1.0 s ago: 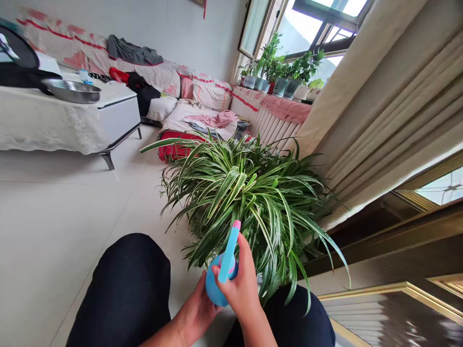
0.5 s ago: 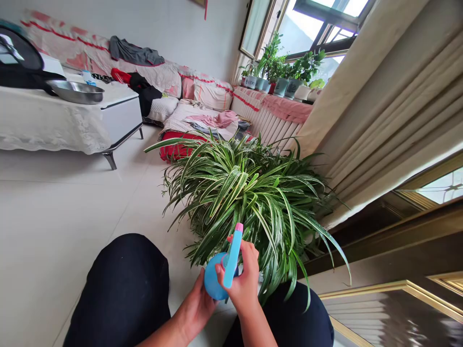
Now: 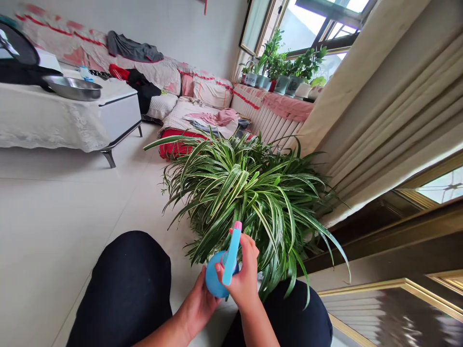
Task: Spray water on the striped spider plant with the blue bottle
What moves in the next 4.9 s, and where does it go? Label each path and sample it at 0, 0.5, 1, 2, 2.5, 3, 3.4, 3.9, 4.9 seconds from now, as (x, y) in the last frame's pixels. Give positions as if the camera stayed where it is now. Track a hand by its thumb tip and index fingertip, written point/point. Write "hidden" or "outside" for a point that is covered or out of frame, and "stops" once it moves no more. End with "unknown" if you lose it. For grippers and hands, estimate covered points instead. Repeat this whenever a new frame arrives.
blue spray bottle with pink nozzle: (222, 268) (225, 268) (242, 277) (267, 298) (262, 295) (252, 289) (239, 280) (240, 278) (261, 308)
left hand: (209, 266)/(219, 263) (212, 266)/(221, 263) (218, 270)/(228, 271) (243, 291)/(252, 290) (236, 288)/(249, 284) unknown
right hand: (217, 260)/(231, 234) (223, 259)/(234, 239) (246, 270)/(263, 238) (274, 290)/(284, 256) (268, 283)/(270, 262) (251, 273)/(258, 247) (242, 266)/(246, 248) (242, 265)/(252, 239) (264, 294)/(275, 267)

